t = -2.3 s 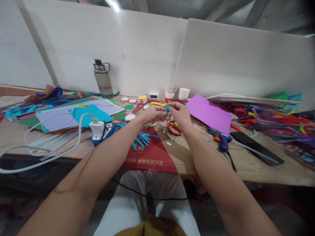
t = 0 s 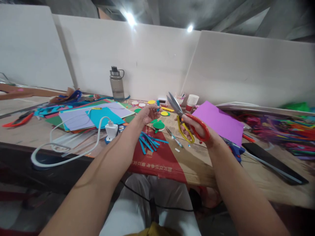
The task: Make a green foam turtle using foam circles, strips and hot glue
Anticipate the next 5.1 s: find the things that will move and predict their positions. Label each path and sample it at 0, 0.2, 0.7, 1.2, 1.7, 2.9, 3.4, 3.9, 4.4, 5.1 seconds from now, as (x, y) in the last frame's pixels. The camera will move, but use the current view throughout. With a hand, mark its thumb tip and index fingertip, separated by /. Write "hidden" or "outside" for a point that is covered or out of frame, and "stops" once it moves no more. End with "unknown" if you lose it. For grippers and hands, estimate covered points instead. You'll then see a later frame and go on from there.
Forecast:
scissors with red and yellow handles: (184, 118) (184, 122) (183, 125) (182, 124) (182, 125) (184, 134) stops
blue foam strip: (158, 106) (160, 106) (163, 109) (163, 109) (162, 110) (182, 118) (181, 118) (180, 120) stops
left hand: (159, 108)/(158, 107) (160, 111)/(158, 109) (163, 115)/(163, 113) (163, 115)/(161, 113) (164, 115)/(161, 114) (185, 123)/(182, 124) (185, 123)/(180, 123) (183, 121)/(180, 122) (181, 120)/(178, 122) (181, 123)/(178, 123)
right hand: (181, 116)/(175, 120) (183, 120)/(177, 126) (179, 122)/(181, 132) (179, 121)/(181, 133) (177, 121)/(173, 128) (180, 118)/(181, 120) stops

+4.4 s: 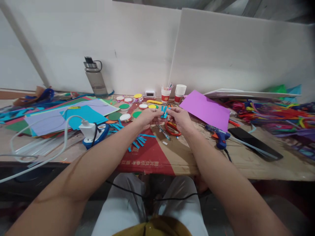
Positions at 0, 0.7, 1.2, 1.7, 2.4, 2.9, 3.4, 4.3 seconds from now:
short blue foam strip offcut: hidden hidden (162, 120) (162, 117) (163, 117) (162, 118) (161, 126) (160, 129)
left hand: (167, 113)/(164, 115) (167, 116)/(165, 116) (164, 113)/(164, 114) (164, 114)/(163, 116) (163, 118)/(160, 122) (161, 119)/(160, 123) (164, 123)/(159, 123) (162, 119)/(157, 127)

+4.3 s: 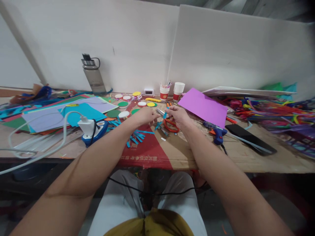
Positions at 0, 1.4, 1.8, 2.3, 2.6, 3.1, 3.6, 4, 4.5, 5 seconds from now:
blue foam strip: (166, 114) (165, 106) stops
left hand: (161, 116)/(156, 123) (166, 108)/(164, 113) (165, 107)/(163, 113) (166, 108)/(163, 112) (164, 108)/(162, 112) (164, 105)/(161, 111) (165, 105)/(162, 111) (167, 104)/(163, 110) (166, 107)/(162, 111) (167, 108)/(165, 110)
right hand: (162, 109)/(168, 110) (166, 103)/(168, 107) (169, 98)/(169, 105) (168, 103)/(168, 106) (167, 104)/(168, 107) (168, 100)/(170, 107) (166, 104)/(168, 107) stops

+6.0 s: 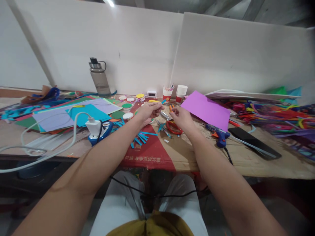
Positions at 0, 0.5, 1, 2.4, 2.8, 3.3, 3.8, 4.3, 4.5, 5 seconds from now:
scissors with red and yellow handles: (171, 124) (171, 124) (171, 124) (172, 115) (169, 118) (169, 119) (169, 118) (177, 101) (178, 99) (175, 102)
blue foam strip: (163, 102) (168, 108) (164, 105) (153, 106) (150, 107) (151, 107) (151, 107) (162, 112) (165, 112) (166, 106)
left hand: (165, 104)/(162, 107) (171, 111)/(167, 115) (167, 107)/(163, 108) (155, 107)/(154, 108) (153, 107)/(151, 108) (152, 110)/(151, 110) (153, 109)/(150, 109) (165, 107)/(161, 110) (169, 109)/(164, 112) (166, 101)/(163, 103)
right hand: (171, 113)/(171, 112) (168, 109)/(170, 112) (168, 110)/(169, 112) (169, 118)/(164, 107) (169, 120)/(164, 112) (169, 121)/(164, 113) (171, 121)/(166, 113) (169, 105)/(174, 97) (166, 106)/(174, 94) (169, 104)/(170, 99)

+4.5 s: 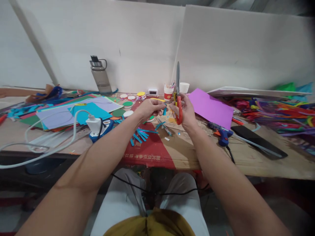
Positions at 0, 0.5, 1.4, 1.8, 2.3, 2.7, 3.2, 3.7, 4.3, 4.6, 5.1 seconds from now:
scissors with red and yellow handles: (178, 96) (175, 100) (177, 99) (178, 100) (173, 102) (172, 107) (170, 110) (168, 113) stops
blue foam strip: (165, 109) (166, 104) (166, 103) (166, 101) (160, 96) (151, 91) (151, 90) (145, 91) stops
left hand: (169, 107)/(164, 109) (166, 99)/(163, 101) (166, 100)/(164, 101) (170, 103)/(165, 104) (163, 95)/(159, 98) (152, 90)/(150, 93) (151, 90)/(149, 93) (145, 90)/(143, 92) (146, 92)/(143, 93) stops
right hand: (166, 104)/(175, 91) (168, 102)/(171, 97) (169, 103)/(174, 98) (168, 102)/(175, 98) (168, 101)/(170, 100) (165, 107)/(167, 106) (162, 110)/(164, 109) (161, 114)/(162, 113) (159, 115)/(162, 116) stops

